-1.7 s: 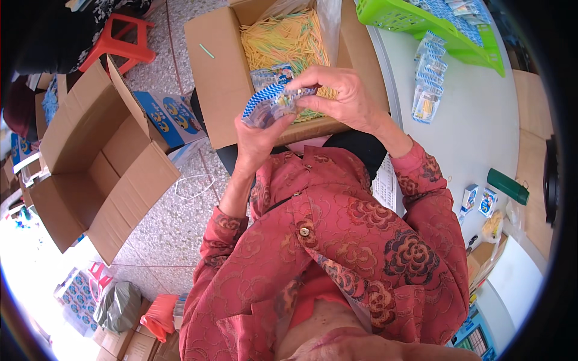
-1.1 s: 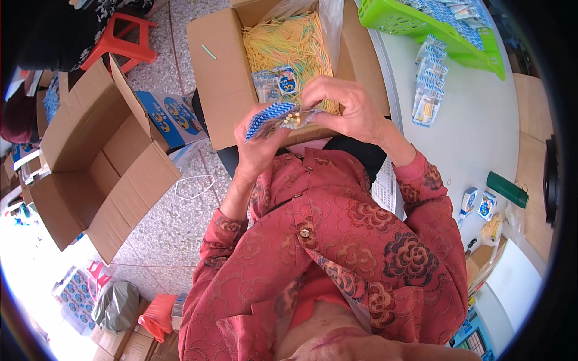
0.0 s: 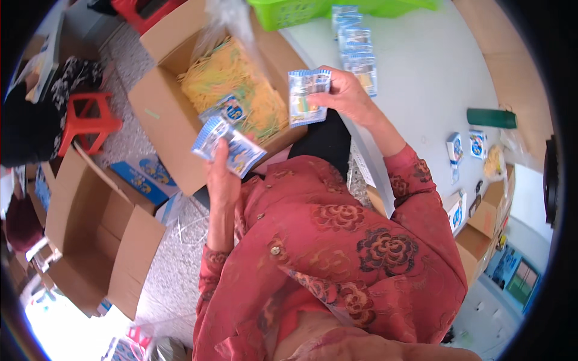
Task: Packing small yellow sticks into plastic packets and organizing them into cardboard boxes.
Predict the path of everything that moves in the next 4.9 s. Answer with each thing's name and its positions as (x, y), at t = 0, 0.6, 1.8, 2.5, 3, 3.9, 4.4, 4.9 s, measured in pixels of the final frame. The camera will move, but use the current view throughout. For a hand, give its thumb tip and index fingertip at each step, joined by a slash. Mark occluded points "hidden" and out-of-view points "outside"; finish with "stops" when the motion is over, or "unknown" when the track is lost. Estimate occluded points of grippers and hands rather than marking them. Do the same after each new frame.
stack of blue-striped plastic packets: (228, 147) (248, 143) (214, 144) (211, 151) (201, 152) (152, 150) (154, 145) (174, 155)
clear blue-striped packet: (308, 97) (359, 76) (358, 82) stops
clear blue-striped packet: hidden hidden (248, 143) (237, 146) (227, 146) (182, 143) (176, 135) (196, 140)
left hand: (220, 140)/(230, 131) (258, 142)/(256, 131) (242, 145)/(233, 130) (237, 151)/(225, 135) (225, 151)/(212, 138) (183, 139)/(164, 129) (183, 132)/(165, 125) (199, 145)/(186, 140)
right hand: (310, 99)/(304, 85) (367, 73)/(368, 59) (245, 130)/(245, 121) (241, 133)/(228, 124) (239, 144)/(227, 134) (175, 132)/(175, 125) (176, 131)/(171, 127) (251, 98)/(251, 99)

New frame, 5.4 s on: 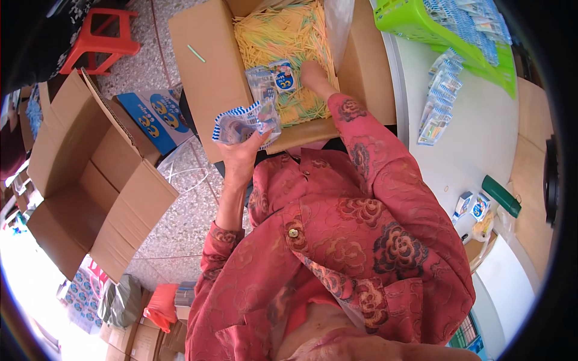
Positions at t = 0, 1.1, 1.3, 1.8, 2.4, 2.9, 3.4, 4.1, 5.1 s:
stack of blue-striped plastic packets: (235, 126) (242, 136) (247, 139) (261, 128) (266, 127) (265, 127) (264, 127) (235, 136) (281, 120)
clear blue-striped packet: (267, 118) (275, 132) (281, 133) (293, 125) (297, 132) (297, 132) (299, 132) (271, 134) (316, 123)
bunch of yellow and green sticks: hidden (306, 108) (305, 106) (354, 91) (319, 114) (319, 116) (310, 127) (272, 119) (325, 117)
left hand: (266, 129)/(252, 116) (274, 141)/(259, 132) (279, 144)/(263, 133) (282, 135)/(277, 123) (298, 136)/(286, 118) (299, 136)/(287, 115) (297, 135)/(285, 113) (268, 137)/(256, 124) (311, 132)/(304, 114)
right hand: (305, 76)/(304, 74) (301, 111)/(303, 109) (300, 118)/(302, 117) (342, 107)/(333, 96) (308, 131)/(310, 115) (316, 119)/(304, 110) (305, 131)/(287, 110) (308, 90)/(307, 86) (336, 135)/(340, 124)

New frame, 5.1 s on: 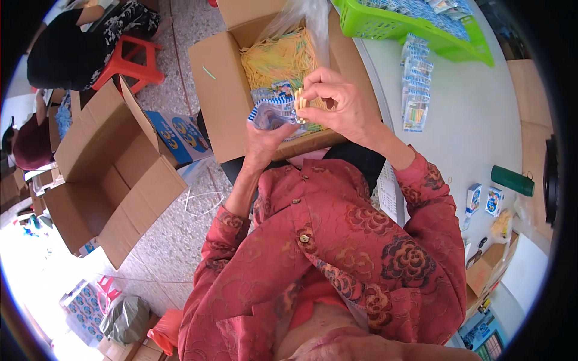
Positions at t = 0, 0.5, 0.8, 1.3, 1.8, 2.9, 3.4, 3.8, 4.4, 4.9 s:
stack of blue-striped plastic packets: (269, 115) (292, 107) (294, 98) (276, 110) (285, 117) (285, 124) (270, 122) (259, 118) (259, 120) (239, 115)
clear blue-striped packet: (298, 116) (327, 121) (329, 115) (308, 120) (317, 129) (317, 131) (308, 122) (306, 112) (304, 108) (286, 103)
bunch of yellow and green sticks: (300, 104) (326, 103) (330, 90) (309, 99) (317, 106) (319, 126) (307, 120) (304, 98) (305, 101) (286, 102)
single yellow stick: hidden (358, 152) (358, 152) (358, 152) (349, 143) hidden hidden hidden hidden hidden
left hand: (294, 122)/(288, 110) (323, 124)/(316, 104) (328, 115)/(319, 95) (308, 127)/(297, 104) (315, 132)/(305, 110) (304, 134)/(302, 122) (298, 132)/(292, 118) (292, 122)/(284, 107) (290, 123)/(283, 110) (270, 114)/(261, 101)
right hand: (305, 111)/(307, 101) (342, 102)/(336, 92) (342, 96)/(332, 86) (350, 149)/(353, 141) (344, 144)/(350, 137) (331, 115)/(320, 99) (327, 115)/(324, 110) (325, 105)/(326, 98) (316, 111)/(311, 79) (312, 89)/(306, 79)

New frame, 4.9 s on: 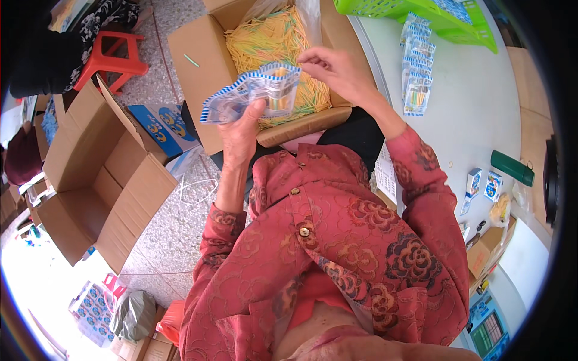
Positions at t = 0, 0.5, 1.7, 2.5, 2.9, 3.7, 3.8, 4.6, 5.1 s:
stack of blue-striped plastic packets: (227, 104) (218, 122) (243, 118) (303, 90) (353, 103) (342, 88) (333, 89) (266, 100) (235, 93)
clear blue-striped packet: (279, 88) (262, 102) (292, 108) (360, 104) (411, 105) (422, 93) stops
clear blue-striped packet: hidden hidden hidden hidden hidden (368, 98) (356, 101) (295, 101) (261, 86)
bunch of yellow and green sticks: (279, 88) (261, 100) (294, 104) (359, 110) (408, 109) (423, 97) stops
left hand: (262, 101)/(251, 87) (246, 117)/(237, 104) (273, 115)/(266, 104) (336, 105)/(327, 81) (366, 110)/(362, 97) (361, 104)/(359, 88) (354, 105)/(352, 88) (293, 106)/(286, 94) (267, 92)/(257, 82)
right hand: (307, 70)/(301, 59) (303, 95)/(303, 91) (299, 86)/(301, 84) (370, 113)/(367, 89) (415, 105)/(416, 102) (372, 96)/(381, 95) (361, 94)/(376, 95) (306, 105)/(301, 92) (265, 83)/(266, 80)

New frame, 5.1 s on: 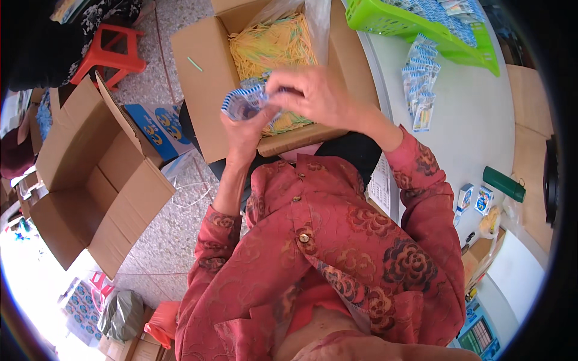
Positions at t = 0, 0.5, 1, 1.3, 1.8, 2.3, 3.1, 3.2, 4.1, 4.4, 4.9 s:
stack of blue-striped plastic packets: (241, 104) (221, 108) (227, 99) (231, 93) (231, 89) (237, 89) (249, 96) (251, 95) (237, 98) (233, 102) (211, 122)
clear blue-striped packet: (269, 99) (249, 92) (251, 85) (254, 79) (251, 78) (261, 78) (273, 94) (274, 94) (264, 86) (264, 90) (237, 108)
bunch of yellow sticks: hidden hidden hidden hidden (272, 43) (284, 29) (289, 74) (289, 72) (261, 79) (264, 94) (240, 113)
left hand: (274, 105)/(264, 94) (248, 102)/(236, 93) (250, 94)/(242, 89) (254, 89)/(247, 83) (253, 84)/(247, 79) (259, 88)/(252, 80) (275, 99)/(268, 88) (277, 101)/(271, 90) (268, 101)/(259, 85) (262, 104)/(252, 90) (235, 120)/(226, 109)
right hand: (275, 98)/(276, 94) (276, 47)/(277, 45) (269, 51)/(270, 48) (269, 51)/(268, 48) (270, 51)/(270, 48) (281, 29)/(280, 28) (287, 86)/(284, 77) (286, 84)/(282, 73) (273, 97)/(252, 61) (258, 69)/(244, 49) (201, 61)/(206, 56)

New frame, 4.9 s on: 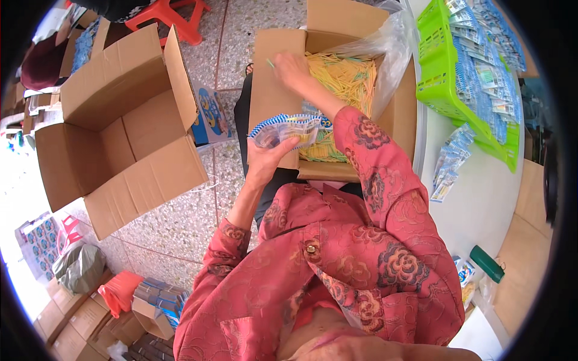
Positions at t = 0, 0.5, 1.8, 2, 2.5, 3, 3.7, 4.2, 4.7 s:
stack of blue-striped plastic packets: (271, 132) (284, 131) (368, 140) (376, 155) (377, 162) (375, 163) (352, 160) (344, 159) (329, 153)
clear blue-striped packet: (303, 130) (322, 128) (401, 161) (418, 175) (438, 183) (447, 189) stops
clear blue-striped packet: hidden hidden hidden hidden hidden hidden (375, 180) (371, 176) (360, 168)
bunch of yellow sticks: (304, 135) (320, 131) (398, 170) (412, 183) (436, 187) (445, 193) stops
light green stick: (271, 64) (320, 95) hidden hidden hidden hidden hidden hidden hidden
left hand: (295, 140)/(290, 125) (306, 140)/(302, 127) (385, 161)/(386, 141) (387, 162)/(388, 152) (387, 169)/(388, 160) (385, 179)/(386, 163) (369, 179)/(371, 164) (363, 179)/(363, 165) (354, 172)/(349, 151)
right hand: (271, 67)/(276, 64) (338, 95)/(336, 92) (406, 171)/(406, 151) (421, 180)/(419, 171) (442, 184)/(442, 183) (405, 192)/(414, 179) (385, 182)/(390, 173) (380, 176)/(384, 167) (376, 177)/(382, 166)

